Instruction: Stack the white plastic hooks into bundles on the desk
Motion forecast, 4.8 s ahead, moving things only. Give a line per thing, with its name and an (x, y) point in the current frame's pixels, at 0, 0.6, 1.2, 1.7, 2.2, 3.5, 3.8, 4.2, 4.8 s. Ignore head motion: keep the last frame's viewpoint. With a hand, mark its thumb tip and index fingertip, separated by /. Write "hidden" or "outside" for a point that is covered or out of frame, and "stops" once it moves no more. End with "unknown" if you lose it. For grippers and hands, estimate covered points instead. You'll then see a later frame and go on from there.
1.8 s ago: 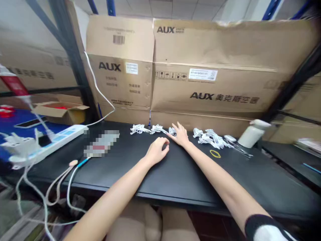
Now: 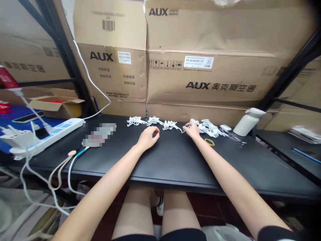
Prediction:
bundle of white plastic hooks: (183, 131) (172, 126) (165, 131) stops
white plastic hook: hidden hidden (177, 128) (186, 127) (175, 126) hidden hidden hidden hidden
left hand: (158, 134)/(159, 134) (176, 129)/(174, 126) (167, 123)/(169, 130) (168, 124)/(170, 131) (167, 125)/(170, 128) stops
right hand: (184, 127)/(185, 127) (176, 123)/(175, 121) (180, 129)/(179, 129) (192, 131)/(191, 132) (177, 131)/(177, 132) (177, 135)/(178, 127) (185, 132)/(184, 130) (187, 129)/(187, 127) (182, 125)/(185, 124)

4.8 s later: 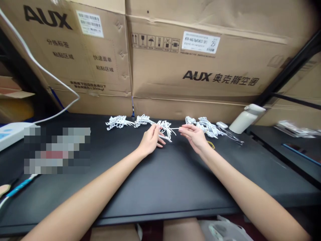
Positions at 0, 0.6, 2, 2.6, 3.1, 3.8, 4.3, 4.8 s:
bundle of white plastic hooks: (161, 135) (161, 135) (161, 138) (161, 138) (162, 141) (163, 141) (162, 142) (162, 138)
white plastic hook: (172, 129) (165, 137) hidden hidden hidden hidden hidden hidden
left hand: (161, 127)/(163, 130) (160, 126)/(163, 125) (165, 128)/(165, 130) (164, 127)/(163, 130) (165, 129)/(163, 132) (169, 132)/(167, 138) (167, 130)/(167, 135) (164, 128)/(164, 135)
right hand: (181, 129)/(183, 126) (170, 140)/(173, 136) (168, 139)/(168, 142) (169, 137)/(167, 144) (167, 140)/(167, 148) (166, 142)/(165, 149) (167, 140)/(166, 148) (175, 132)/(172, 132)

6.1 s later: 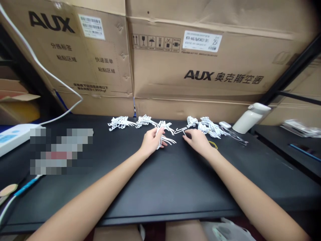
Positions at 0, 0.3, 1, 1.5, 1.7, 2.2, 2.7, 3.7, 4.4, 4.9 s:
white plastic hook: (181, 131) (180, 132) (174, 129) (166, 143) hidden hidden hidden hidden hidden hidden
left hand: (164, 127)/(165, 134) (164, 128)/(165, 134) (164, 128)/(163, 134) (168, 131)/(166, 138) (169, 132)/(168, 138) (170, 132)/(168, 139) (168, 133)/(166, 140) (167, 132)/(165, 137) (165, 128)/(164, 135) (163, 127)/(162, 134)
right hand: (184, 136)/(184, 137) (186, 135)/(184, 134) (178, 134)/(177, 132) (170, 142)/(170, 143) (168, 143)/(168, 143) (168, 142)/(167, 148) (168, 142)/(167, 149) (168, 140)/(169, 150) (167, 136)/(169, 146) (171, 134)/(170, 141)

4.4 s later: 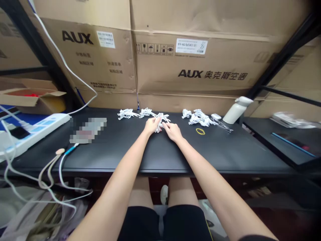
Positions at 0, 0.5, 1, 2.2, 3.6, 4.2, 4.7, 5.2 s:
left hand: (162, 117)/(161, 123) (160, 116)/(160, 122) (159, 117)/(159, 121) (158, 115)/(157, 121) (162, 119)/(160, 125) (166, 122)/(164, 127) (166, 122)/(165, 126) unknown
right hand: (163, 123)/(165, 131) (166, 121)/(166, 128) (168, 121)/(167, 125) (170, 120)/(169, 121) (167, 126)/(167, 128) (165, 128)/(164, 130) (164, 128)/(165, 132) (165, 128)/(167, 136)

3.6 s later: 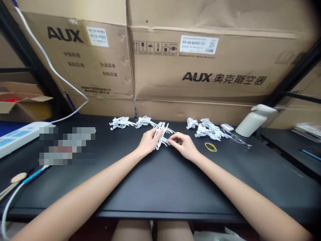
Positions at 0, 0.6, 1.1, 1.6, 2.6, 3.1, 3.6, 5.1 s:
bundle of white plastic hooks: (161, 139) (162, 142) (162, 143) (163, 145) (161, 145) (151, 136) (154, 136) (161, 142)
white plastic hook: hidden hidden hidden hidden hidden (171, 129) (179, 132) (165, 143)
left hand: (163, 131)/(160, 139) (168, 135)/(166, 141) (169, 135)/(167, 140) unknown
right hand: (169, 140)/(169, 142) (167, 144)/(166, 146) (166, 143)/(166, 148) (166, 144)/(169, 154) (167, 144)/(167, 148) (174, 140)/(173, 132) (187, 134)/(184, 133) (167, 144)/(166, 150)

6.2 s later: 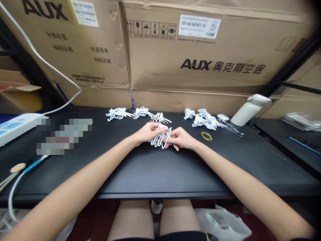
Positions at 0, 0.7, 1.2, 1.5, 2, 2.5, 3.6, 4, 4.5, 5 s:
left hand: (168, 129)/(168, 133) (168, 131)/(170, 130) (170, 138)/(170, 131) (168, 132)/(169, 129) (167, 128)/(167, 130) (167, 127)/(166, 129) (166, 126)/(164, 126) (168, 129)/(165, 128) (168, 130)/(165, 130) (168, 127)/(165, 129)
right hand: (163, 142)/(165, 146) (164, 139)/(165, 146) (163, 138)/(164, 145) (164, 135)/(164, 141) (165, 135)/(164, 137) (165, 134)/(164, 139) (167, 132)/(167, 135) (165, 134)/(165, 135) (164, 135)/(165, 133) (163, 135)/(166, 134)

